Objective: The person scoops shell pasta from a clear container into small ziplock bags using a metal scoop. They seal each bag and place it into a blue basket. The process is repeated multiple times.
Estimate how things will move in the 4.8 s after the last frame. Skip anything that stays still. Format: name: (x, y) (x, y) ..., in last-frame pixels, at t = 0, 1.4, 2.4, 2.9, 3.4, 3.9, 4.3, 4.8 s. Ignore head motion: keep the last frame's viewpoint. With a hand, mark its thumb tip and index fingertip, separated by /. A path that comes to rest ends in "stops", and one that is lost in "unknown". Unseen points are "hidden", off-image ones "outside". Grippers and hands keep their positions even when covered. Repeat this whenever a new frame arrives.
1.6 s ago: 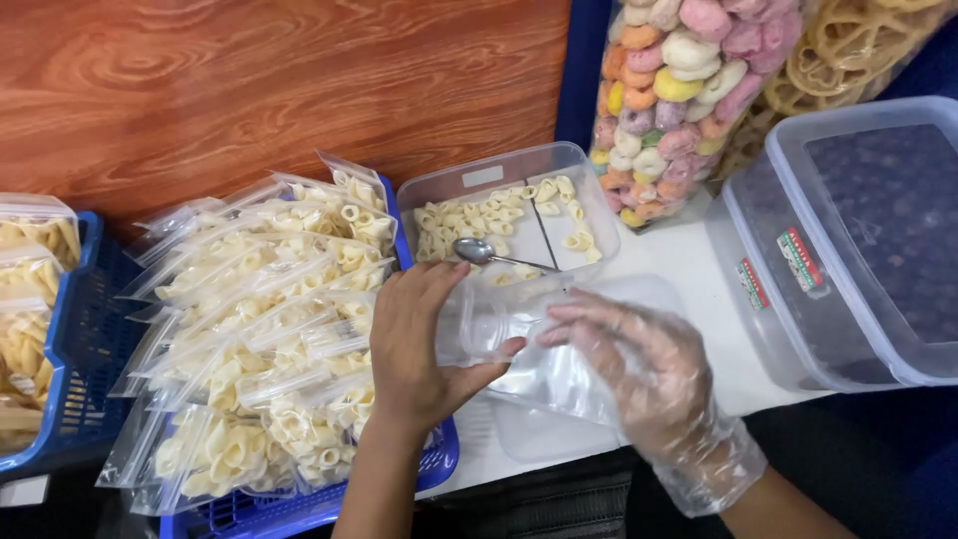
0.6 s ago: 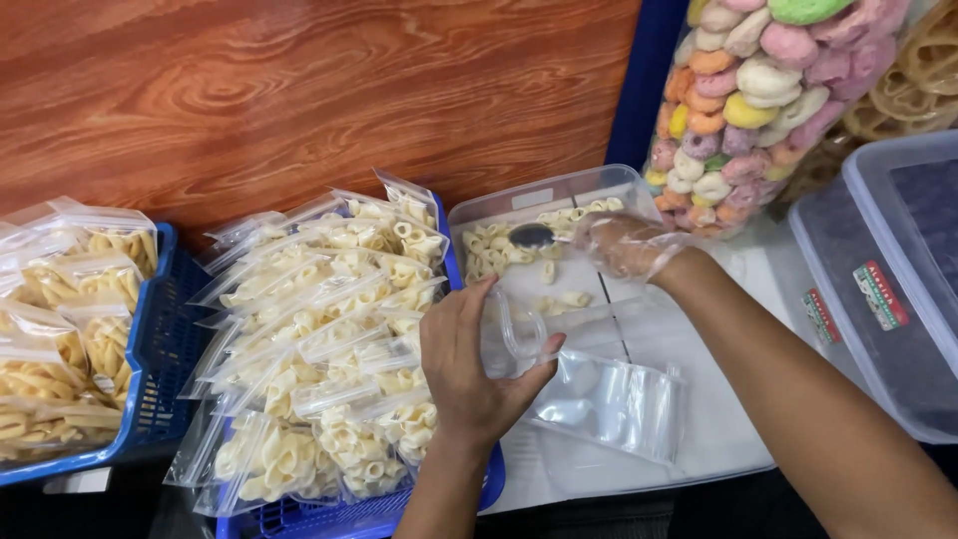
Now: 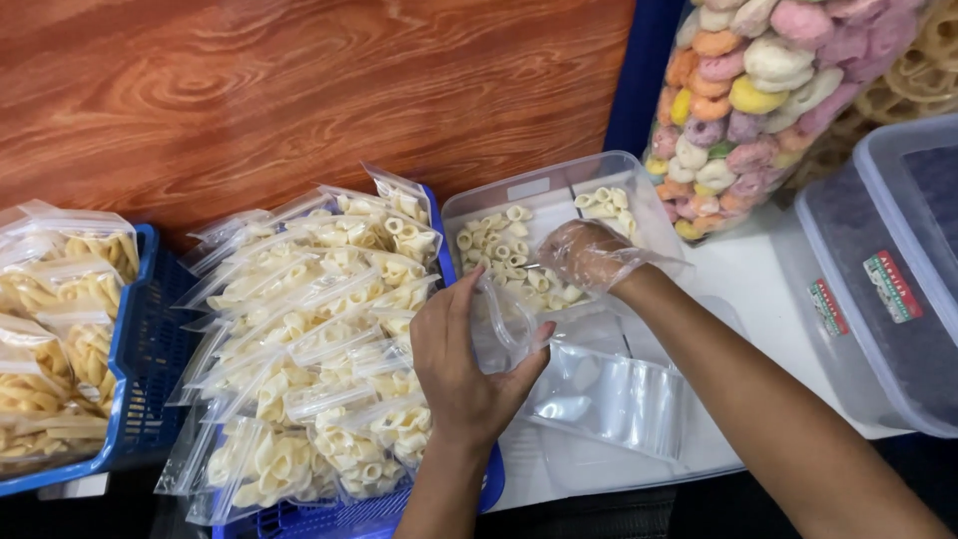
metal spoon: (531, 266) (617, 239) (611, 241) (615, 236) (622, 229) (617, 246) (620, 223) (624, 194)
small clear ziplock bag: (504, 320) (542, 240) (547, 231) (549, 231) (548, 235) (549, 258) (562, 250) (545, 231)
left hand: (547, 323)/(479, 274) (563, 280)/(552, 202) (568, 263)/(539, 183) (569, 264)/(541, 188) (568, 268)/(538, 199) (571, 291)/(548, 218) (592, 285)/(565, 211) (583, 245)/(539, 187)
right hand: (531, 256)/(550, 278) (633, 235)/(642, 226) (641, 236)/(650, 239) (569, 280)/(575, 287) (658, 215)/(653, 224) (646, 226)/(638, 231) (616, 265)/(610, 270) (679, 177)/(672, 171)

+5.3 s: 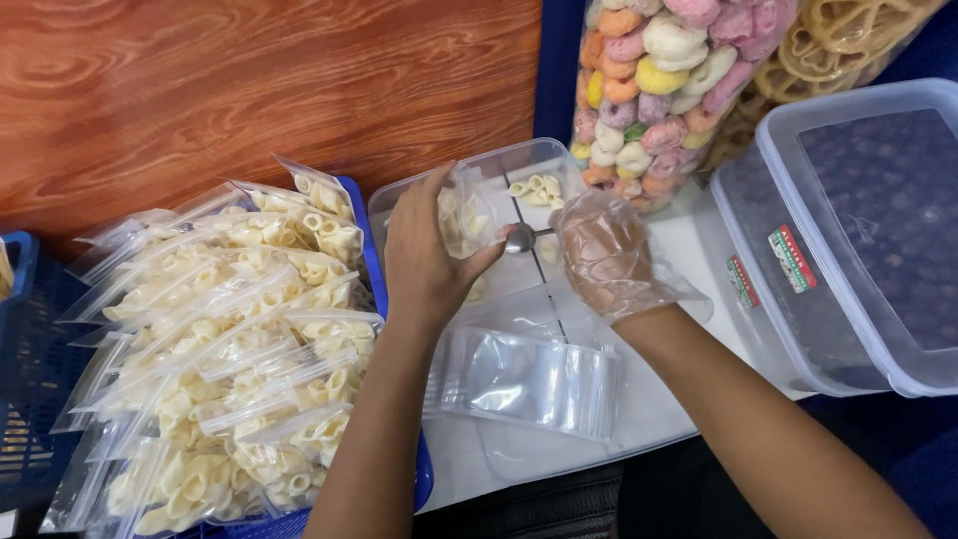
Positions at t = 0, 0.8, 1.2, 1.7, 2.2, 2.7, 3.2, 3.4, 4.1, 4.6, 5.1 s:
metal spoon: (531, 235) (523, 239) (567, 193) (513, 229) (573, 181) (546, 268) (505, 279) (532, 243) (556, 219) (503, 202) (511, 204)
small clear ziplock bag: (465, 219) (461, 218) (480, 226) (493, 236) (472, 221) (478, 223) (481, 223) (474, 224) (491, 232) (495, 228) (482, 222)
left hand: (510, 233)/(448, 162) (509, 230)/(445, 158) (510, 256)/(463, 179) (527, 262)/(486, 200) (509, 231)/(451, 180) (523, 240)/(460, 164) (519, 240)/(461, 165) (519, 240)/(461, 164) (529, 257)/(479, 191) (533, 246)/(477, 177) (521, 235)/(457, 171)
right hand: (561, 233)/(566, 231) (552, 226)/(546, 224) (628, 178)/(618, 173) (566, 248)/(560, 247) (598, 244)/(590, 246) (558, 258)/(555, 263) (527, 265)/(517, 266) (564, 230)/(551, 228) (611, 206)/(592, 203) (559, 230)/(544, 223) (577, 215)/(559, 205)

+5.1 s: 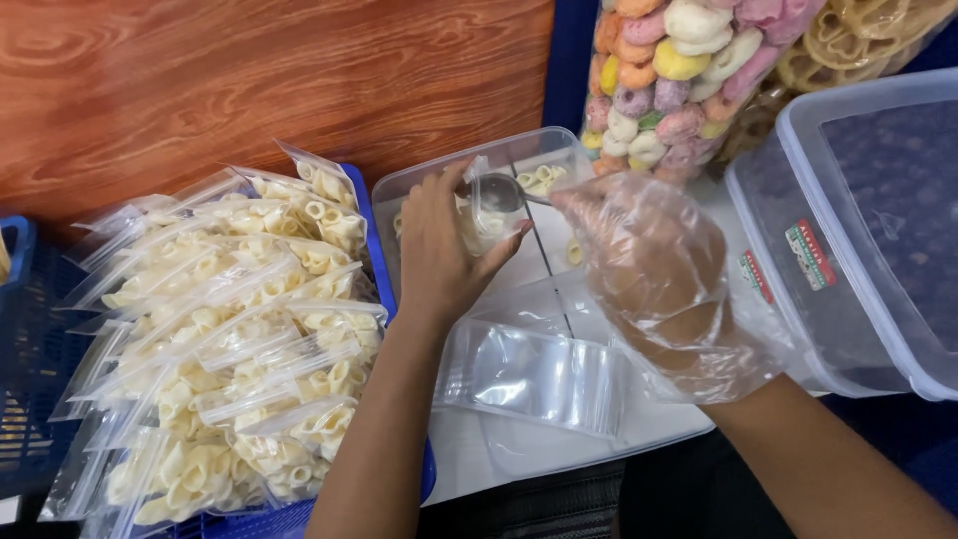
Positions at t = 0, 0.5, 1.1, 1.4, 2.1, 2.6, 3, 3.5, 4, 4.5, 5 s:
metal spoon: (519, 196) (565, 148) (493, 271) (520, 229) (574, 196) (536, 215) (536, 161) (549, 149) (540, 262) hidden hidden
small clear ziplock bag: (489, 214) (457, 201) (460, 200) (461, 203) (503, 229) (512, 231) (489, 209) (483, 207) (478, 217) (501, 227) (553, 230)
left hand: (529, 228)/(465, 161) (503, 199)/(435, 148) (511, 205)/(438, 145) (510, 208)/(440, 146) (536, 254)/(491, 188) (542, 260)/(499, 187) (526, 225)/(458, 170) (524, 221)/(461, 172) (544, 252)/(446, 171) (556, 255)/(492, 176) (534, 305)/(530, 267)
right hand: (587, 208)/(570, 198) (640, 155)/(614, 144) (504, 257)/(499, 259) (550, 219)/(530, 214) (642, 184)/(610, 178) (614, 211)/(608, 188) (634, 226)/(642, 201) (638, 196)/(595, 166) (568, 247)/(574, 232) (506, 247)/(504, 212) (595, 188)/(594, 175)

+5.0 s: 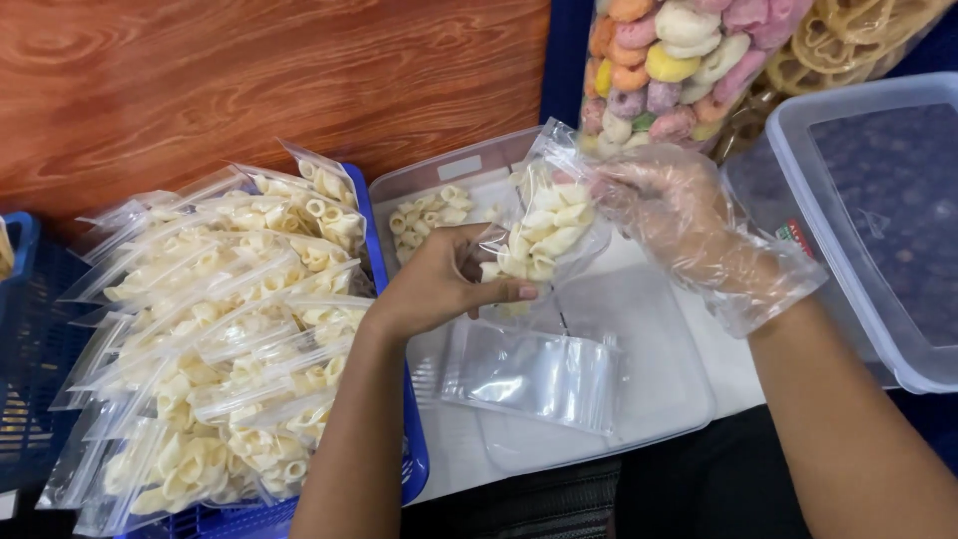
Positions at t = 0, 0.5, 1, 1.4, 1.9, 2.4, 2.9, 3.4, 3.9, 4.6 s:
small clear ziplock bag: (542, 228) (540, 260) (525, 260) (521, 284) (526, 277) (509, 280) (501, 307) (524, 249) (520, 240) (510, 273)
left hand: (523, 301)/(520, 264) (535, 304)/(535, 274) (531, 261)/(537, 253) (518, 244)/(527, 263) (538, 297)/(541, 276) (533, 252)/(542, 259) (514, 232)/(519, 279) (515, 250)/(513, 244) (508, 230)/(511, 223) (518, 223)/(525, 224)
right hand: (583, 186)/(582, 173) (548, 216)/(556, 229) (535, 213)/(550, 212) (535, 234)/(548, 255) (538, 224)/(549, 228) (537, 236)/(537, 228) (500, 272)/(516, 256) (545, 212)/(535, 211) (550, 210)/(552, 202) (528, 227)/(540, 228)

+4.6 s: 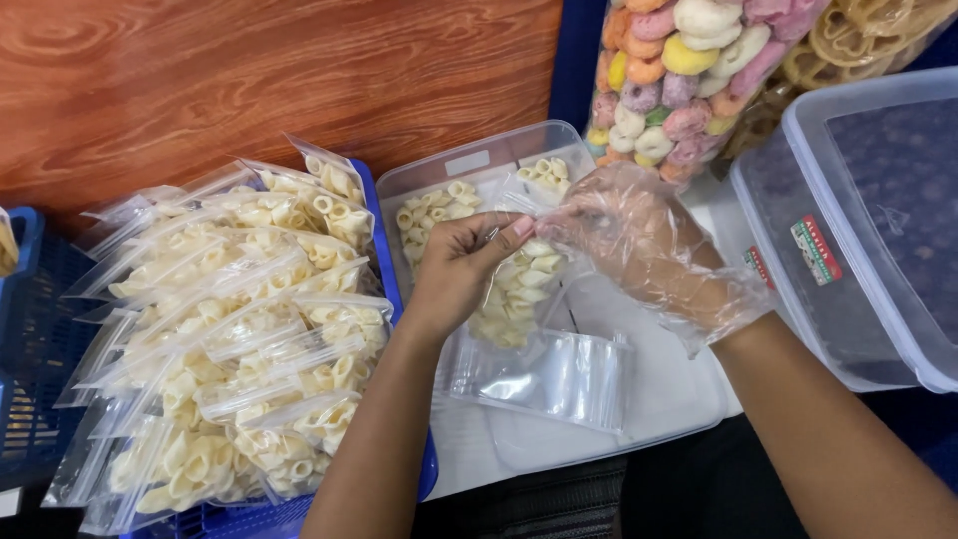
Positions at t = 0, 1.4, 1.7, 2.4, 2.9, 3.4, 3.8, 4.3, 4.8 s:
small clear ziplock bag: (522, 269) (547, 219) (555, 223) (553, 241) (551, 261) (531, 276) (520, 289) (529, 291) (517, 316)
left hand: (532, 220)/(538, 221) (530, 228)/(527, 224) (532, 237)/(529, 248) (521, 223)/(544, 227) (520, 237)/(532, 270) (542, 285)/(531, 276) (548, 276)/(533, 278) (534, 249)/(530, 270) (531, 243)/(520, 295)
right hand: (542, 223)/(554, 224) (592, 185)/(585, 165) (607, 179)/(608, 166) (567, 209)/(580, 181) (550, 232)/(536, 218) (546, 253)/(565, 220) (538, 239)/(552, 227) (546, 222)/(552, 234) (531, 291)/(526, 273)

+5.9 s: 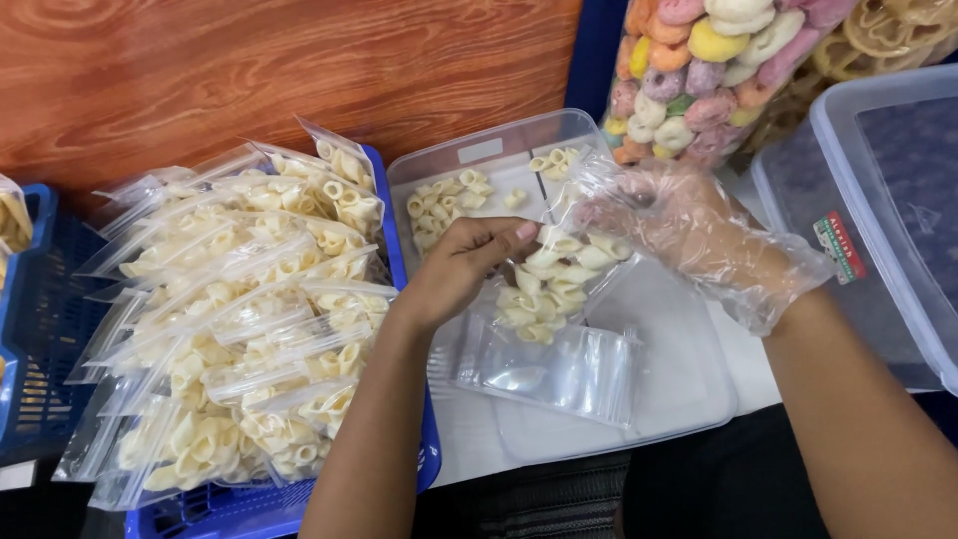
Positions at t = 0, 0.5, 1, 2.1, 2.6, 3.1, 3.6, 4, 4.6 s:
small clear ziplock bag: (563, 259) (567, 256) (576, 221) (557, 191) (549, 192) (554, 202) (552, 221) (538, 256) (538, 296)
left hand: (531, 226)/(548, 247) (537, 240)/(545, 238) (530, 221)/(525, 232) (488, 194)/(495, 222) (477, 201)/(481, 215) (483, 210)/(486, 218) (504, 184)/(486, 167) (554, 286)/(565, 223) (563, 292)/(586, 306)
right hand: (558, 217)/(580, 207) (577, 217)/(585, 229) (588, 190)/(603, 179) (598, 153)/(611, 155) (575, 166)/(583, 154) (578, 179)/(579, 173) (600, 202)/(582, 196) (603, 250)/(584, 199) (565, 239)/(572, 212)

